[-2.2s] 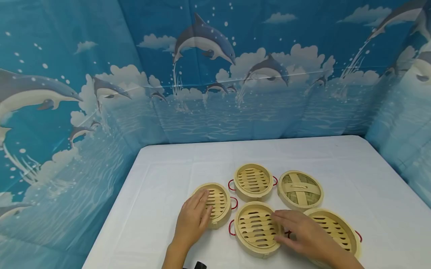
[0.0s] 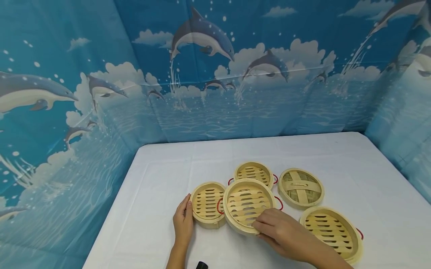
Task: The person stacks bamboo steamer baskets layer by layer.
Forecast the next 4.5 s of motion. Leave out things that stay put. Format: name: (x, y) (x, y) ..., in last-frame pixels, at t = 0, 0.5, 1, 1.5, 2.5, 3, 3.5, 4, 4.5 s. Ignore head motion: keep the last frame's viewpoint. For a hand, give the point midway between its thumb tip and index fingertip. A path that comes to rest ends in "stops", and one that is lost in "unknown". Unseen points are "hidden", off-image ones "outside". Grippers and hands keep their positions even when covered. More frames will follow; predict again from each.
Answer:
bamboo steamer basket with red handles: (249, 206) (228, 199) (216, 197) (211, 198) stops
right hand: (260, 233) (239, 222) (228, 219) (223, 219) (219, 218) (217, 218) (218, 220) (218, 219) (243, 210)

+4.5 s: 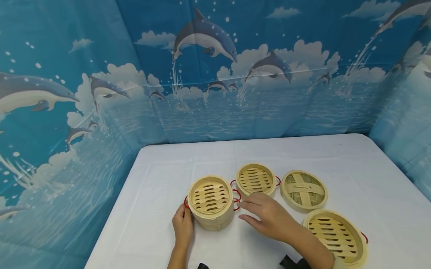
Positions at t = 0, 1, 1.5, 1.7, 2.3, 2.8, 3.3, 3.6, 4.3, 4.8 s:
bamboo steamer basket with red handles: (334, 238) (334, 238) (334, 238) (333, 238) (332, 238) (332, 238) (332, 236) (335, 234) (315, 193) (284, 180)
right hand: (245, 213) (331, 245) (346, 262) (349, 267) outside outside (344, 266) (346, 260) (326, 220) (293, 203)

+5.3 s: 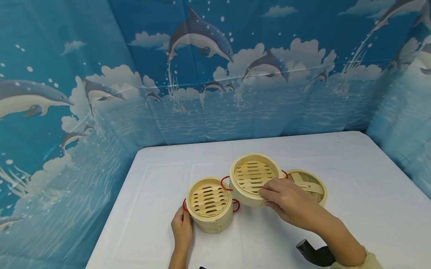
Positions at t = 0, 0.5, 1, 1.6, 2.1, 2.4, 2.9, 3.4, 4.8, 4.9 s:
bamboo steamer basket with red handles: (255, 179) (233, 185) (220, 190) (212, 193) (210, 193) stops
right hand: (269, 200) (248, 206) (236, 210) (227, 213) (223, 212) (222, 213) (222, 214) stops

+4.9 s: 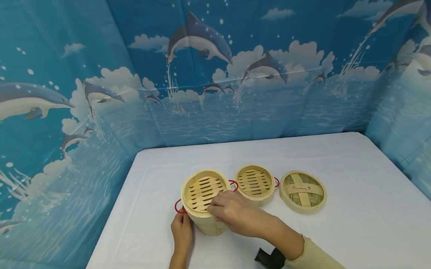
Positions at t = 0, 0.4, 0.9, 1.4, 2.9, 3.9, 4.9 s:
left hand: (194, 210) (195, 210) (194, 214) (195, 213) (180, 201) (191, 204) (191, 204)
right hand: (219, 216) (218, 215) (216, 215) (217, 215) (216, 216) (216, 216) (268, 197)

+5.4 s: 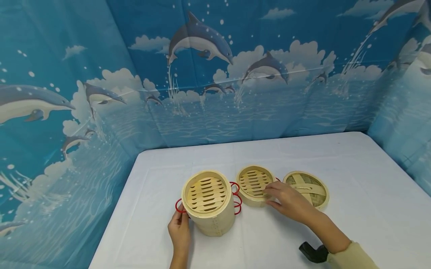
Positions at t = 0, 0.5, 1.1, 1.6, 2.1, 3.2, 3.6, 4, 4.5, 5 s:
bamboo steamer basket with red handles: (257, 185) (257, 185) (257, 185) (257, 185) (257, 185) (255, 173) (250, 155) (230, 155) (214, 171) (207, 183)
left hand: (192, 205) (192, 205) (192, 204) (180, 200) (184, 199) stops
right hand: (271, 198) (269, 199) (269, 200) (269, 200) (268, 199) (265, 186) (260, 171) (244, 174) (231, 188) (224, 200)

